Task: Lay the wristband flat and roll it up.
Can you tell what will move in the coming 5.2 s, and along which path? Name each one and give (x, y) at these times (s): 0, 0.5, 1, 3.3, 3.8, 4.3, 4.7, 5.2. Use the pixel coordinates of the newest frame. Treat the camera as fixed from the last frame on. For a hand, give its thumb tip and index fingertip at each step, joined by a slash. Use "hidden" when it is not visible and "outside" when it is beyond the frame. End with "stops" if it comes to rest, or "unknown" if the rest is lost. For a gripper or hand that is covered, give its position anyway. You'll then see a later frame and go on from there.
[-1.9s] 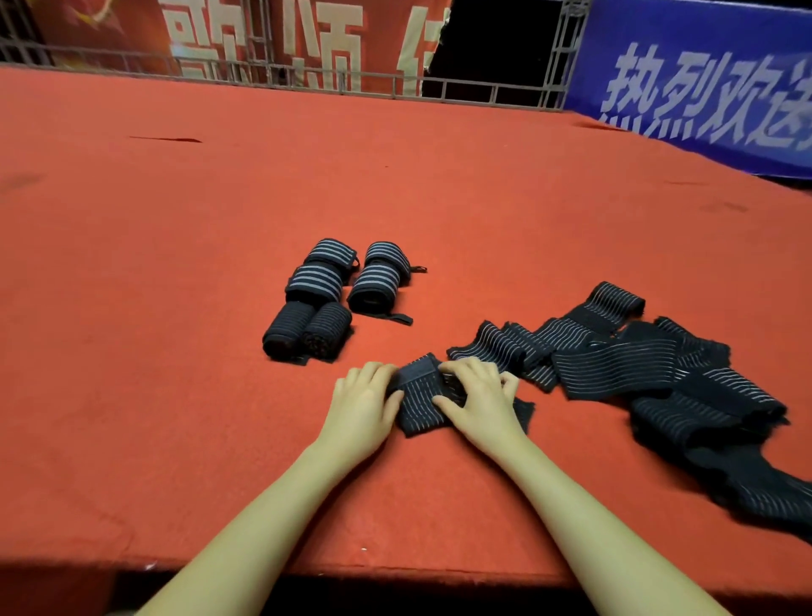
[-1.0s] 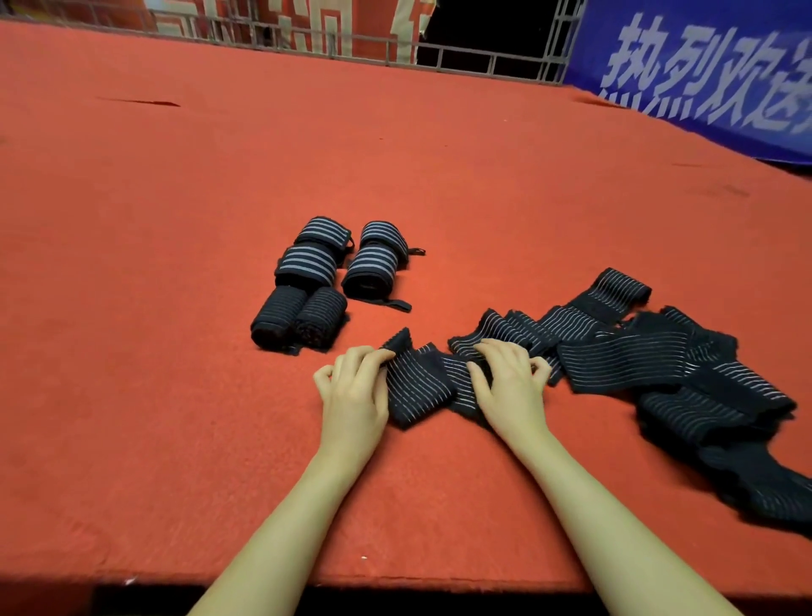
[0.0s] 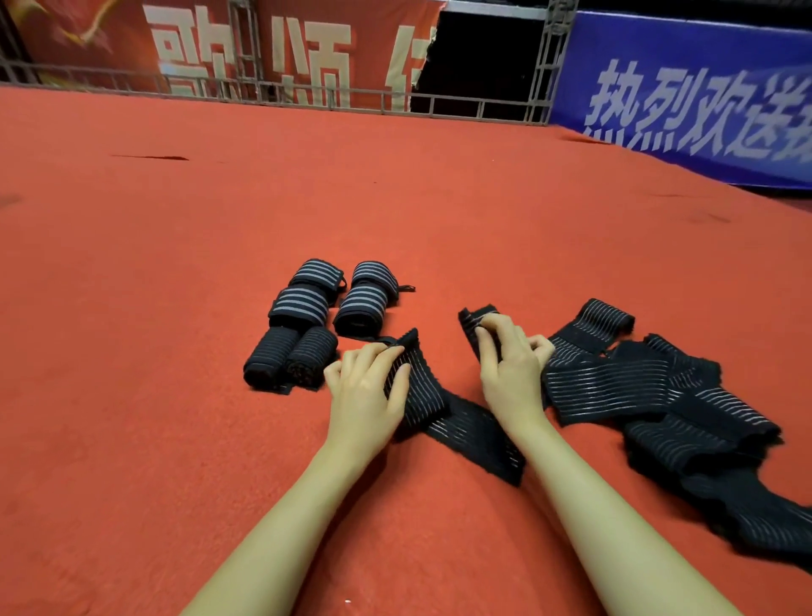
black wristband with thin white stripes: (438, 409) (427, 393) (424, 427) hidden (434, 379) (436, 382) (436, 373) (427, 344)
left hand: (405, 363)/(403, 351) (362, 350)/(373, 351) (406, 361)/(385, 353) unknown
right hand: (483, 328)/(476, 325) (388, 406)/(385, 406) (472, 364)/(472, 362) unknown

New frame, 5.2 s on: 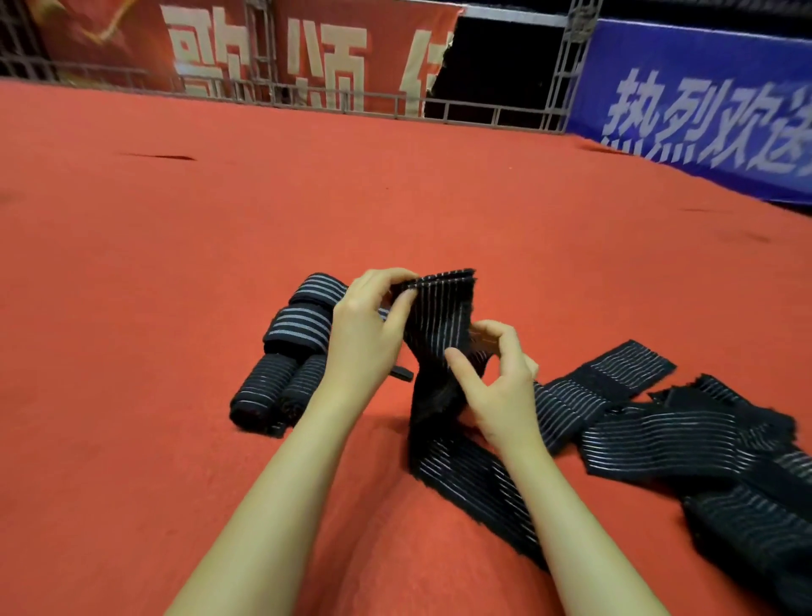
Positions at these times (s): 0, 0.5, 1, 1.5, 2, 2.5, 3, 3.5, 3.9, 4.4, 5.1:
black wristband with thin white stripes: (440, 394) (481, 367) (471, 387) (478, 380) (500, 294) (492, 298) (458, 371) (429, 400) (432, 386) (448, 374) (479, 367)
left hand: (410, 289)/(417, 278) (391, 241)/(398, 230) (425, 183)/(439, 171) (451, 109)/(468, 95) outside outside (441, 128)/(459, 106) (425, 199)/(435, 151) (424, 202)/(433, 165) (429, 196)/(442, 148) (414, 187)/(453, 148)
right hand: (445, 348)/(463, 328) (497, 334)/(486, 329) (529, 288)/(540, 244) (533, 153)/(572, 61) outside outside (539, 135)/(548, 101) (499, 205)/(499, 151) (506, 195)/(501, 170) (522, 192)/(528, 160) (561, 199)/(547, 150)

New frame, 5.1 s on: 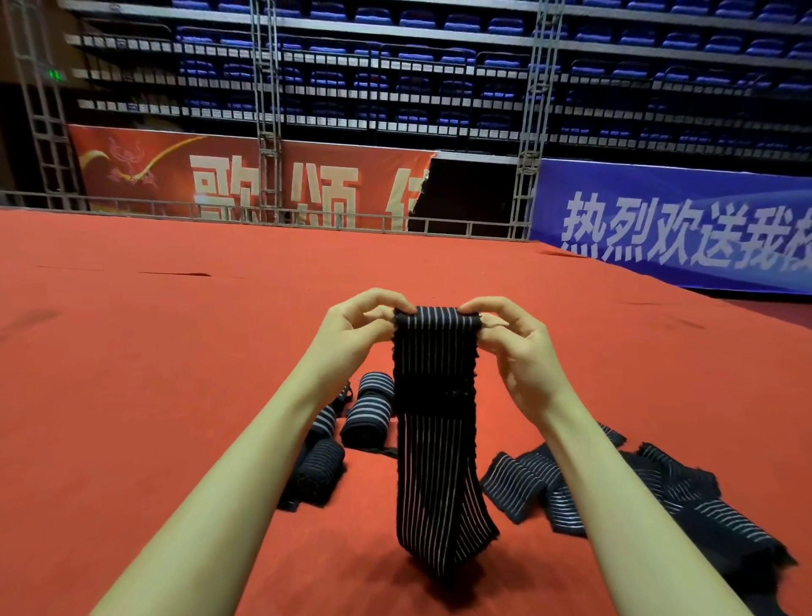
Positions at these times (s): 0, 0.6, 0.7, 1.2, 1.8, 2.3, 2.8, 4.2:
black wristband with thin white stripes: (436, 419) (425, 405) (429, 403) (421, 412) (421, 393) (412, 379) (427, 413) (437, 527)
left hand: (399, 328)/(416, 312) (415, 332)/(415, 310) (411, 328)/(413, 308) (416, 336)/(413, 326) (402, 314)/(397, 296) (396, 308)/(388, 293) (397, 352)/(397, 332) (408, 465)/(411, 455)
right hand: (470, 332)/(458, 313) (464, 325)/(461, 305) (461, 322)/(456, 304) (470, 331)/(462, 327) (445, 359)/(458, 352) (434, 357)/(442, 357) (450, 375)/(449, 346) (438, 463)/(433, 450)

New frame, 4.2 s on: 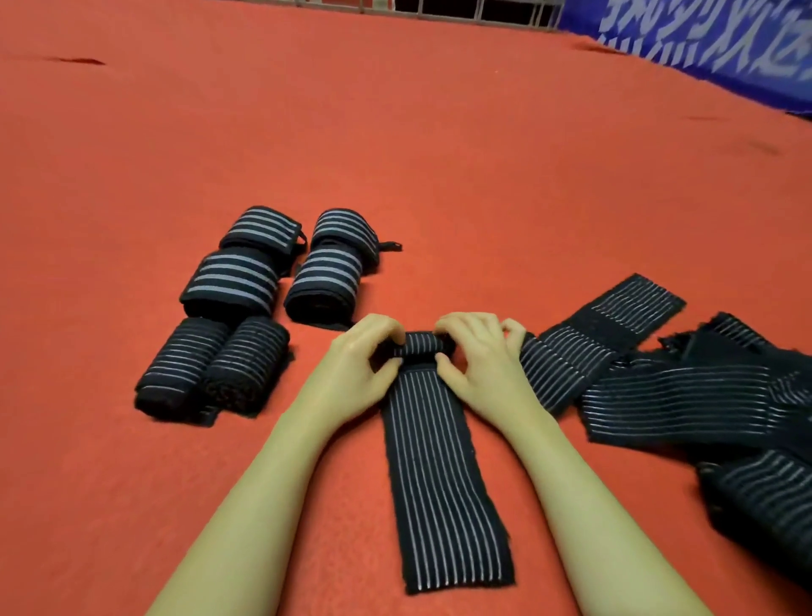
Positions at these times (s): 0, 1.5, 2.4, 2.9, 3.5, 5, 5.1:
black wristband with thin white stripes: (435, 438) (430, 408) (427, 387) (427, 398) (439, 409) (379, 449) (372, 449)
left hand: (397, 358)/(401, 345) (421, 346)/(419, 329) (418, 347)/(418, 332) (415, 367)/(411, 342) (411, 403)/(413, 372) (386, 480)/(367, 424) (367, 484)/(363, 423)
right hand: (439, 356)/(433, 335) (442, 351)/(441, 332) (439, 355)/(439, 324) (440, 369)/(437, 319) (444, 400)/(437, 362) (393, 482)/(397, 411) (373, 483)/(388, 406)

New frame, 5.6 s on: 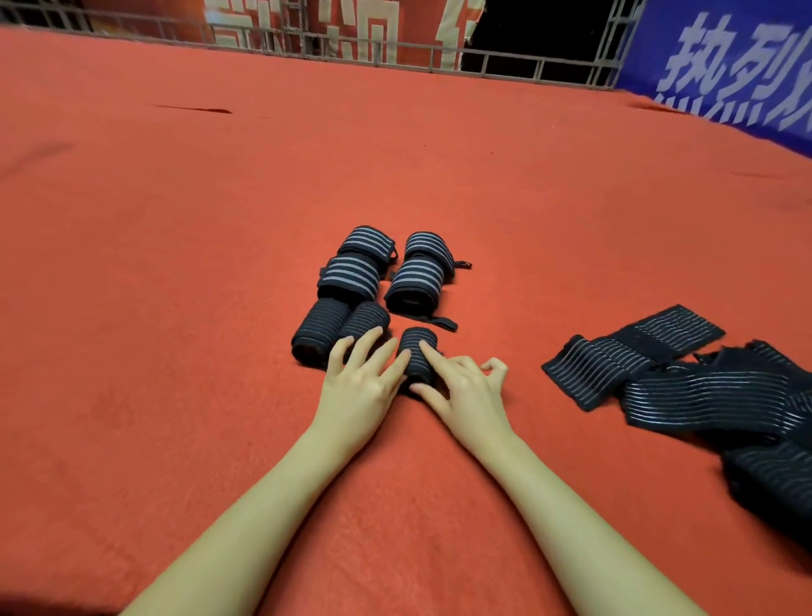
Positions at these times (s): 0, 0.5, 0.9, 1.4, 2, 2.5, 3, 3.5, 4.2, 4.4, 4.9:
black wristband with thin white stripes: (416, 356) (390, 335) stops
black wristband with thin white stripes: (631, 352) (631, 352) (631, 352) (631, 352) (642, 348) (616, 358) (606, 364) (615, 363) (618, 356) (618, 354) (605, 368)
left hand: (397, 365)/(398, 350) (381, 355)/(379, 334) (455, 400)/(448, 390) (560, 380)/(569, 342) (569, 373)/(568, 376) (616, 333)/(611, 326) (658, 309)/(661, 292) (651, 292)/(652, 297) (638, 324)/(635, 304) (649, 341)/(647, 291) (617, 305)/(639, 275)
right hand: (413, 382)/(420, 349) (401, 362)/(405, 321) (516, 398)/(521, 375) (570, 396)/(587, 374) (597, 386)/(587, 386) (669, 311)/(674, 315) (672, 312)/(679, 309) (678, 300)/(673, 302) (671, 303)/(673, 296) (674, 306)/(652, 286) (664, 309)/(643, 310)

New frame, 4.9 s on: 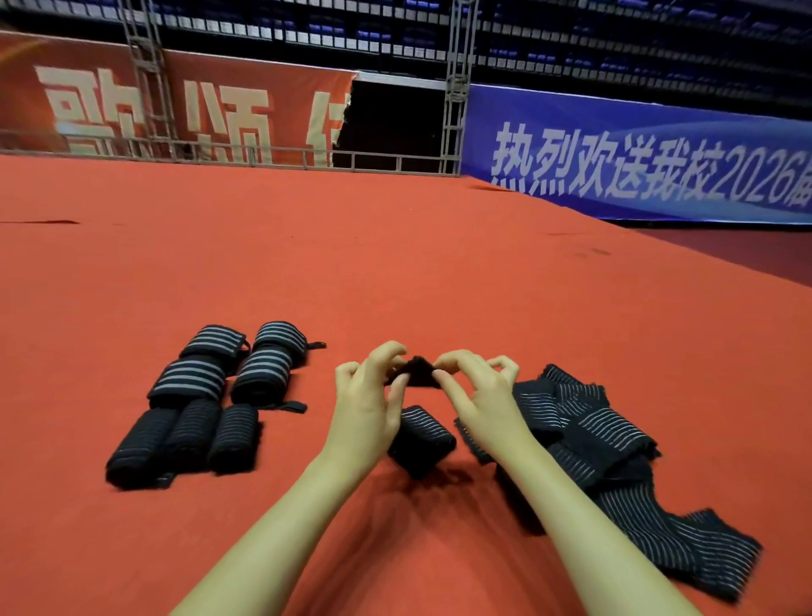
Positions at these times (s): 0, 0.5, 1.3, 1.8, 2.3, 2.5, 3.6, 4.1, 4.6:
black wristband with thin white stripes: (419, 425) (417, 432) (416, 439) (362, 420) (381, 446) (403, 442) (388, 435) (384, 436) (379, 437)
black wristband with thin white stripes: (538, 410) (538, 410) (521, 401) (491, 436) stops
left hand: (404, 373)/(405, 348) (392, 391)/(414, 371) (378, 389)/(387, 370) (315, 395)/(323, 375) (346, 441)/(339, 418) (391, 447)/(366, 415) (364, 414)/(366, 412) unknown
right hand: (436, 370)/(428, 372) (467, 392)/(465, 384) (461, 388)/(451, 369) (357, 425)/(344, 402) (393, 416)/(388, 406) (410, 416)/(393, 410) (383, 465)/(392, 422) unknown

